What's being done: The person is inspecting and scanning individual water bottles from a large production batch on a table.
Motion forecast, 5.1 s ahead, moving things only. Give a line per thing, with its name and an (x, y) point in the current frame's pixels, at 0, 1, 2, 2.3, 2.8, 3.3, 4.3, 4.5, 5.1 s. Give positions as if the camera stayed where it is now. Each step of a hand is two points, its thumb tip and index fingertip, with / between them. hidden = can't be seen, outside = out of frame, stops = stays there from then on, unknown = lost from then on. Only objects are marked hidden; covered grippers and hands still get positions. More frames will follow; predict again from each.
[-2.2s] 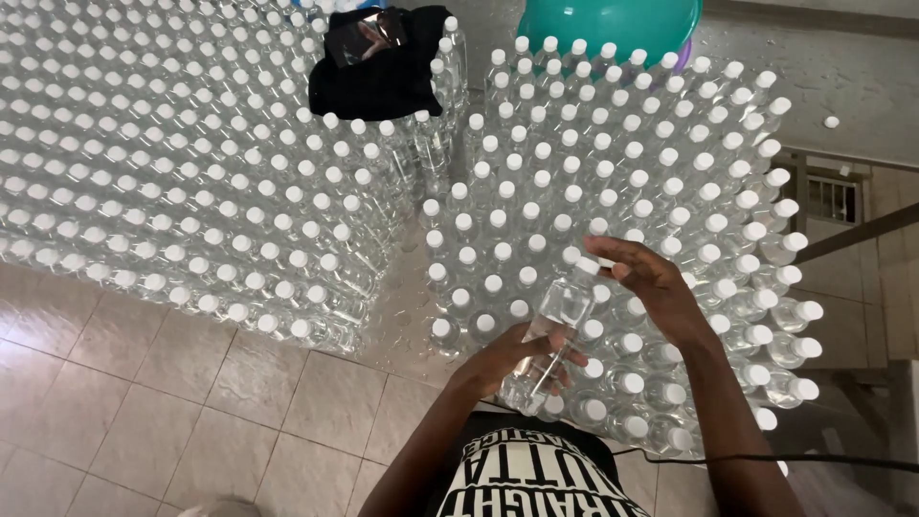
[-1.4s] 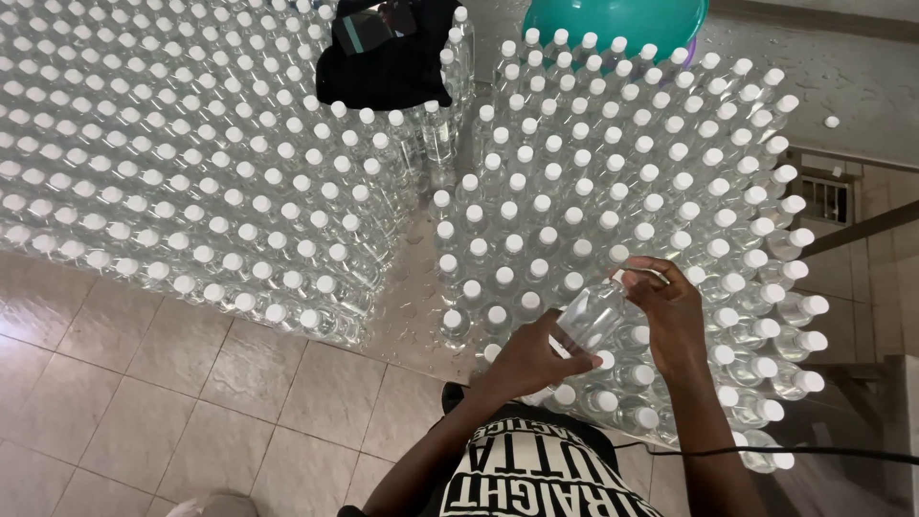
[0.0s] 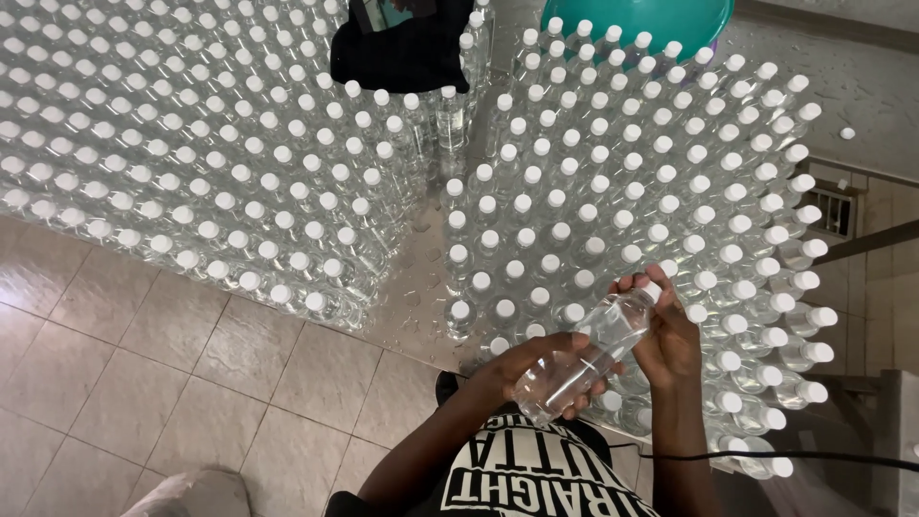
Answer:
clear water bottle with white cap: (586, 355) (587, 359) (562, 305) (501, 267) (441, 131) (442, 149) stops
clear water bottle with white cap: (462, 326) (462, 326) (462, 326) (462, 326) (462, 326) (462, 326) (462, 326) (460, 335) (425, 319)
left hand: (591, 344)/(607, 372) (579, 347)/(617, 382) (567, 339)/(539, 292) (506, 303)/(475, 248) (397, 337)/(370, 299) (378, 347)/(366, 325) (447, 354)/(436, 313) (472, 344)/(454, 304) (439, 326)/(425, 306)
right hand: (667, 290)/(651, 268) (678, 298)/(652, 266) (607, 262)/(595, 243) (512, 248)/(514, 219) (436, 110)/(445, 94) (439, 129)/(454, 127) (576, 210)/(598, 167) (639, 280)/(642, 253) (712, 322)/(709, 309)

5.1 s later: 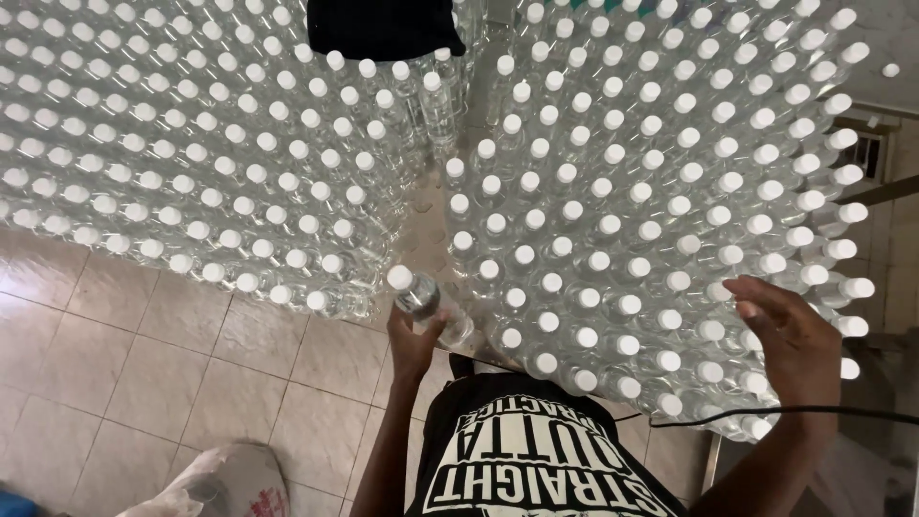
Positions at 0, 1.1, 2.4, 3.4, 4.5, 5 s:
clear water bottle with white cap: (429, 306) (606, 325) (606, 367) (604, 354) (583, 349) (541, 330)
left hand: (445, 312)/(429, 290) (618, 306)/(632, 307) (622, 372)/(645, 356) (633, 352)/(641, 346) (620, 370)/(607, 332) (537, 328)/(539, 291)
right hand: (739, 302)/(735, 287) (688, 315)/(682, 300) (690, 297)/(666, 257) (678, 274)/(663, 259) (660, 290)/(647, 273) (619, 272)/(606, 256)

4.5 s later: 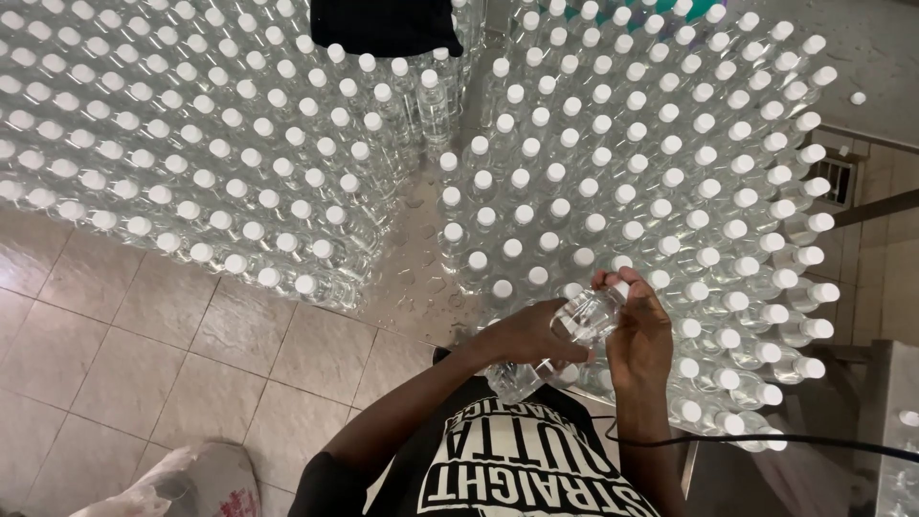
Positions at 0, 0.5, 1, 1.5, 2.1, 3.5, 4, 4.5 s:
clear water bottle with white cap: (560, 339) (524, 319) (434, 268) (396, 128) (430, 141) (416, 142) stops
left hand: (594, 359)/(584, 325) (517, 318)/(521, 282) (445, 292)/(419, 234) (406, 290)/(369, 242) (404, 334)/(379, 292) (441, 346)/(437, 301) (446, 351)/(447, 306) (448, 279)/(427, 240)
right hand: (635, 286)/(624, 270) (598, 269)/(586, 253) (465, 227)/(463, 205) (400, 104)/(415, 86) (426, 116)/(440, 98) unknown

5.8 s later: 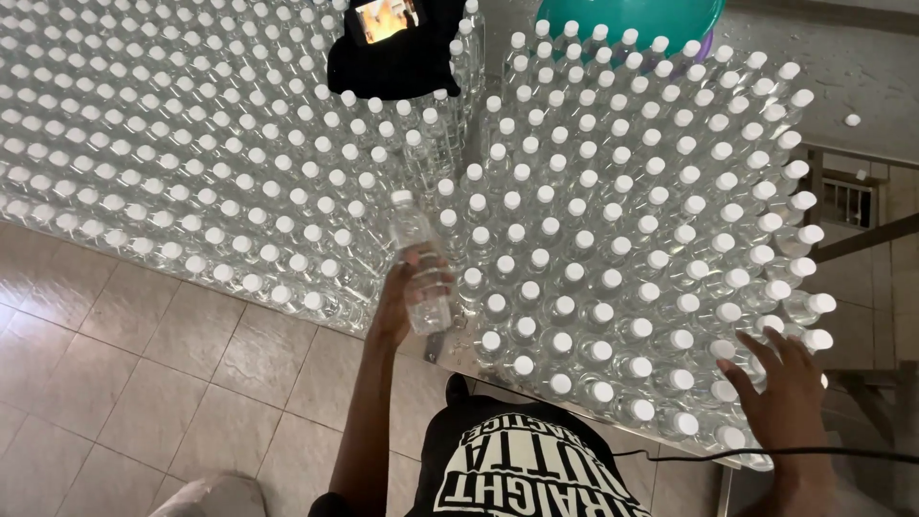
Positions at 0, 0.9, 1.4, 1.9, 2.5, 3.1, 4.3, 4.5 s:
clear water bottle with white cap: (421, 266) (552, 297) (551, 297) (572, 348) (572, 351) (580, 371) (579, 377) (587, 385)
left hand: (413, 262)/(437, 248) (565, 291)/(571, 291) (567, 299)/(576, 288) (577, 374)/(602, 337) (586, 374)/(590, 341) (591, 382)/(609, 378) (591, 386)/(603, 379) (583, 377)/(606, 403)
right hand: (725, 369)/(743, 337) (716, 382)/(731, 353) (677, 359)/(684, 326) (637, 301)/(630, 261) (646, 311)/(638, 273) (671, 321)/(658, 283) (669, 330)/(652, 301) (694, 342)/(669, 305)

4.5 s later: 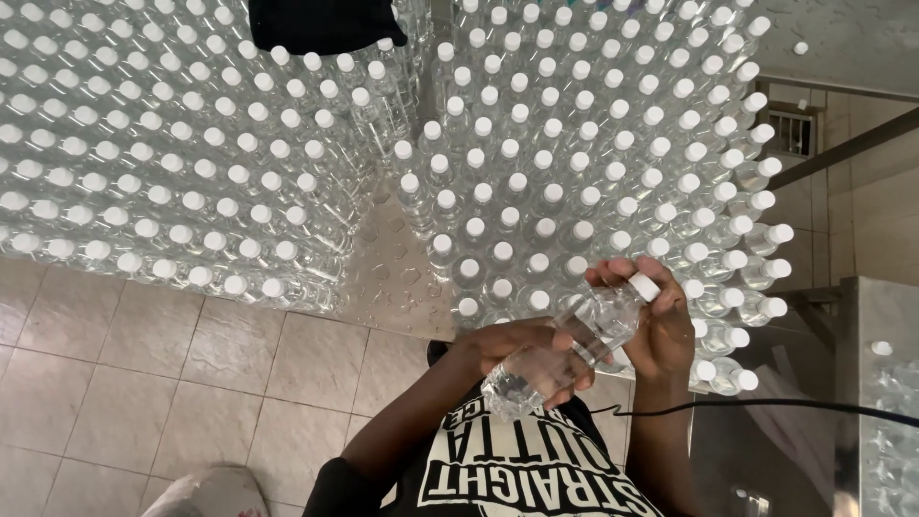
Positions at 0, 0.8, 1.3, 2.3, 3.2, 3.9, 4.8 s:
clear water bottle with white cap: (569, 348) (555, 306) (424, 287) (371, 163) stops
clear water bottle with white cap: (418, 213) (418, 213) (418, 213) (418, 213) (418, 213) (351, 223) (548, 283)
left hand: (566, 342)/(590, 365) (564, 343)/(535, 298) (413, 286)/(413, 251) (397, 306)/(370, 272) (417, 234)/(391, 198) (375, 246)/(358, 219) (558, 271)/(569, 268)
right hand: (669, 292)/(642, 257) (604, 268)/(594, 251) (481, 227)/(470, 210) (367, 143)/(368, 126) (559, 220)/(600, 175) (717, 322)/(746, 305) (713, 324)/(733, 302)

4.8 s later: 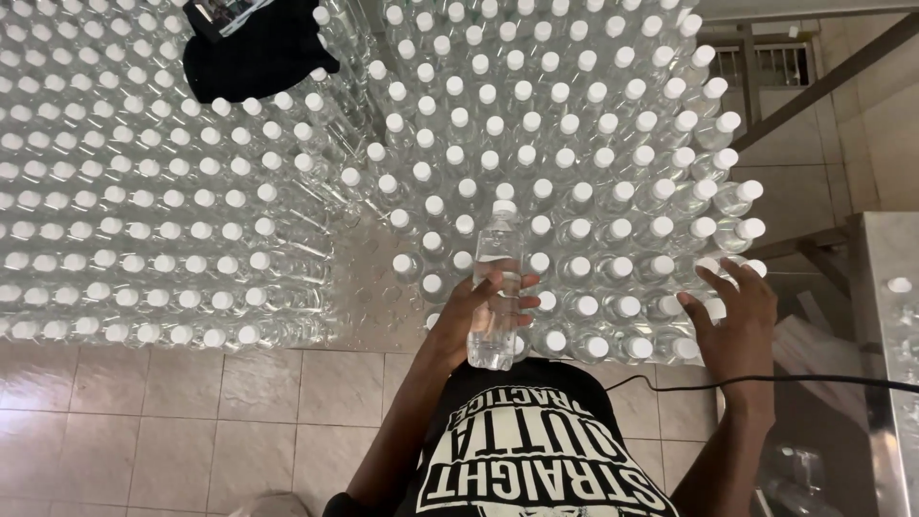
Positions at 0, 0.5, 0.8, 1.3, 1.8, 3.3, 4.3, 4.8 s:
clear water bottle with white cap: (495, 287) (503, 304) (503, 325) (503, 319) (488, 296) (522, 331) (509, 290) (375, 285)
left hand: (500, 275)/(521, 266) (501, 305)/(530, 279) (493, 332)/(540, 306) (510, 318)/(536, 297) (489, 276)/(521, 271) (524, 329)/(547, 327) (510, 317)/(482, 271) (413, 299)/(365, 256)
right hand: (682, 298)/(700, 271) (595, 262)/(583, 232) (558, 252)/(540, 220) (545, 245)/(545, 217) (550, 226)/(540, 209) (594, 241)/(562, 216) (552, 228)/(540, 219) (369, 256)/(370, 222)

